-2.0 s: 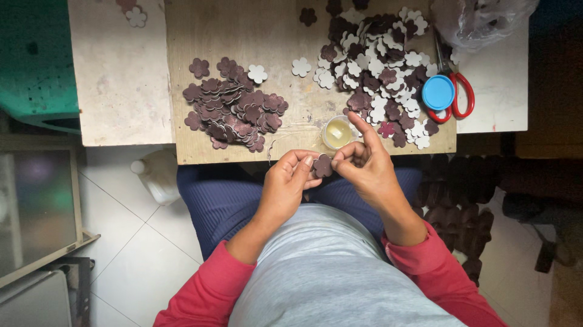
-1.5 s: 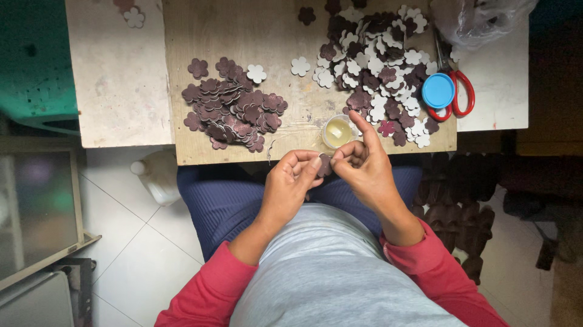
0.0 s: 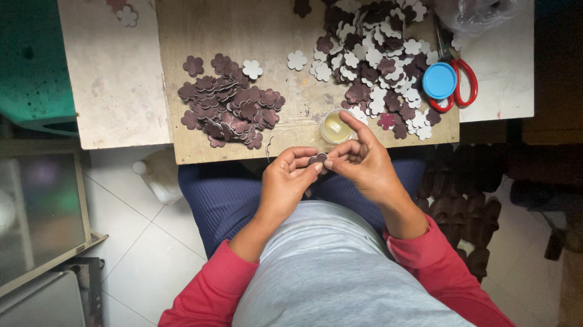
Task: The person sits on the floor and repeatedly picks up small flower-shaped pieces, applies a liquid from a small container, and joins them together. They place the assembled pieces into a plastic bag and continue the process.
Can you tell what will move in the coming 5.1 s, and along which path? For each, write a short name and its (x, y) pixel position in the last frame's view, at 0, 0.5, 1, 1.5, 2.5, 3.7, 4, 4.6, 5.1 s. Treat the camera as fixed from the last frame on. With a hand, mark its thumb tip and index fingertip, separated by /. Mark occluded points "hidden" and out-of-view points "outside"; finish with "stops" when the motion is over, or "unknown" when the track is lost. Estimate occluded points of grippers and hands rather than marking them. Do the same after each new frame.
brown and white flower cutout: hidden hidden hidden hidden hidden hidden (378, 110) (314, 153) (301, 148)
left hand: (317, 167)/(314, 152) (324, 172)/(317, 149) (328, 171)/(315, 145) (324, 169)/(316, 145) (256, 117)/(241, 92) (302, 148)/(300, 131) (318, 146)/(319, 134) (308, 147)/(308, 129) (300, 149)/(294, 132)
right hand: (331, 163)/(342, 114) (328, 167)/(341, 116) (333, 158)/(345, 119) (333, 157)/(346, 120) (395, 91)/(441, 50) (355, 100)/(372, 49) (366, 108)/(399, 68) (332, 160)/(352, 114) (325, 155)/(338, 128)

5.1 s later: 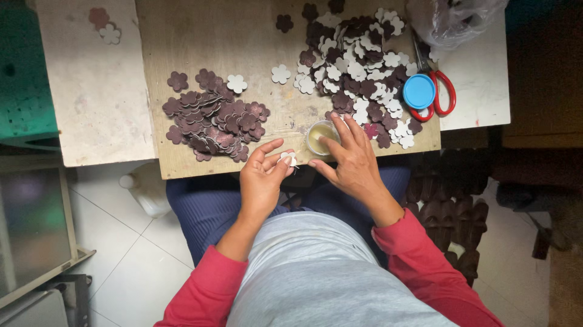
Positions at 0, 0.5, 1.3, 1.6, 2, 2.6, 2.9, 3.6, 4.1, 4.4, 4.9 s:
brown and white flower cutout: (288, 159) (285, 155) (308, 163) (309, 165) (308, 164) (315, 171) (318, 174) (336, 155) (335, 158) (319, 167) (320, 170)
brown and white flower cutout: (281, 74) (281, 74) (281, 74) (281, 74) (281, 74) (281, 74) (281, 74) (282, 70) (311, 135) (317, 166) (320, 171)
left hand: (287, 160)/(282, 142) (280, 154)/(277, 134) (298, 163)/(297, 137) (298, 164)/(296, 138) (296, 162)/(292, 138) (305, 167)/(303, 144) (308, 166)/(308, 144) (285, 76)/(284, 72) (299, 128)/(309, 123) (302, 161)/(314, 152) (304, 166)/(318, 156)
right hand: (312, 165)/(324, 139) (315, 168)/(334, 151) (325, 176)/(312, 161) (328, 176)/(314, 160) (324, 178)/(310, 163) (330, 173)/(344, 141) (329, 173)/(349, 136) (346, 161)/(371, 125) (348, 157)/(368, 112) (334, 165)/(347, 117) (333, 168)/(344, 122)

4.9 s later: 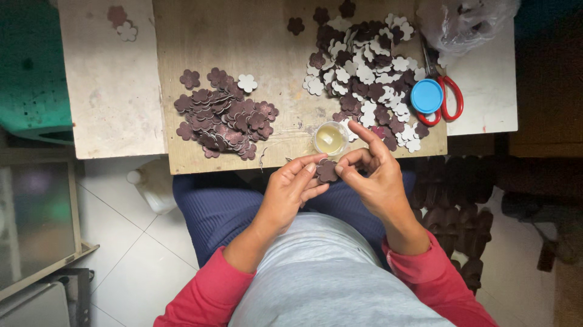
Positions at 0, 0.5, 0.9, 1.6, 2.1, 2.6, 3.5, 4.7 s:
brown and white flower cutout: (326, 171) (326, 169) (319, 169) (321, 167) (324, 172) (326, 170) (328, 163) (325, 136)
white flower cutout: (247, 83) (247, 83) (247, 83) (247, 83) (247, 83) (247, 83) (247, 83) (264, 84)
left hand: (311, 167)/(324, 157) (322, 174)/(326, 161) (316, 171)/(318, 159) (317, 171)/(320, 159) (316, 167)/(314, 149) (326, 177)/(322, 157) (312, 158)/(309, 140) (259, 82)/(256, 80)
right hand: (339, 169)/(352, 124) (338, 171)/(353, 125) (341, 166)/(358, 122) (325, 180)/(341, 134) (328, 180)/(341, 135) (334, 171)/(349, 131) (336, 159)/(351, 124) (327, 133)/(343, 93)

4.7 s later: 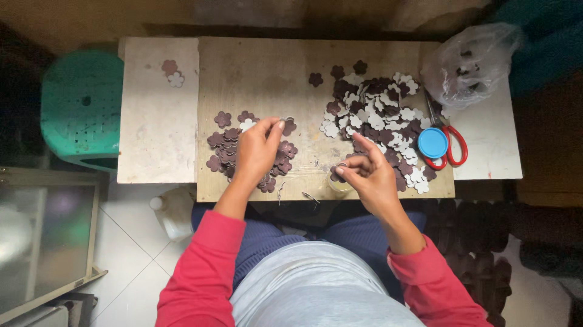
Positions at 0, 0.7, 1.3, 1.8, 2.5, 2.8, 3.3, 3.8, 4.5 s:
brown and white flower cutout: (338, 174) (321, 181) (328, 203) (337, 205) (288, 158) (281, 131) (286, 104) stops
left hand: (281, 124)/(279, 122) (323, 191)/(312, 163) (318, 208)/(313, 190) (327, 215)/(324, 200) (282, 163)/(274, 153) (274, 136)/(265, 128) (320, 177)/(323, 157) (342, 208)/(325, 161) (324, 193)/(309, 159)
right hand: (341, 171)/(355, 136) (331, 179)/(346, 145) (334, 205)/(347, 165) (341, 211)/(357, 174) (372, 161)/(406, 127) (364, 161)/(395, 121) (381, 122)/(409, 73) (335, 121)/(343, 64) (446, 76)/(535, 34)

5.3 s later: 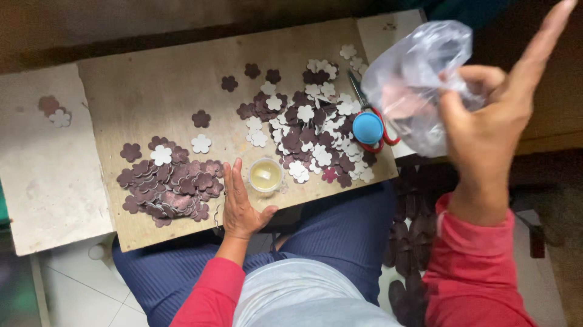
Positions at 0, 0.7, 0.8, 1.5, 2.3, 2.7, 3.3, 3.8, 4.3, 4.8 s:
clear plastic bag of flower cutouts: (421, 89) (346, 168) (344, 167) (336, 163) (333, 161) (339, 159) (348, 164) stops
left hand: (283, 206)/(233, 163) (325, 175)/(328, 142) (326, 177)/(329, 140) (326, 177)/(317, 159) (321, 156)/(308, 150) (323, 161)/(315, 155) (334, 168)/(320, 154) (345, 195)/(336, 159) (350, 197)/(346, 164) (357, 228)/(346, 219)
right hand: (431, 105)/(512, 54) (385, 151)/(429, 117) (372, 161)/(419, 134) (348, 154)/(382, 110) (337, 174)/(374, 131) (357, 152)/(392, 109) (368, 161)/(397, 120) (357, 175)/(390, 127) (362, 169)/(384, 132) (376, 172)/(413, 132)

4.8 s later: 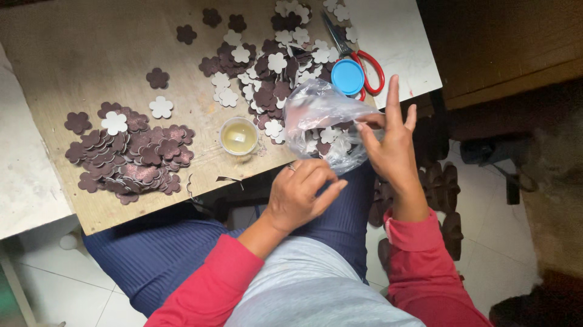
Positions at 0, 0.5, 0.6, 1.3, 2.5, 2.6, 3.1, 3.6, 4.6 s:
clear plastic bag of flower cutouts: (328, 125) (321, 131) (321, 131) (331, 133) (329, 133) (328, 133) (329, 135) (325, 137) (331, 140)
left hand: (343, 186)/(332, 178) (323, 153)/(326, 151) (322, 154)/(326, 152) (317, 167)/(307, 146) (313, 142)/(310, 135) (309, 141)/(310, 140) (308, 139)/(314, 133) (313, 142)/(310, 136) (307, 134)/(304, 118)
right hand: (359, 127)/(396, 77) (332, 167)/(353, 115) (331, 168)/(354, 116) (361, 121)/(405, 77) (364, 118)/(414, 74) (363, 120)/(407, 76) (359, 121)/(402, 81) (340, 127)/(371, 79) (344, 111)/(363, 67)

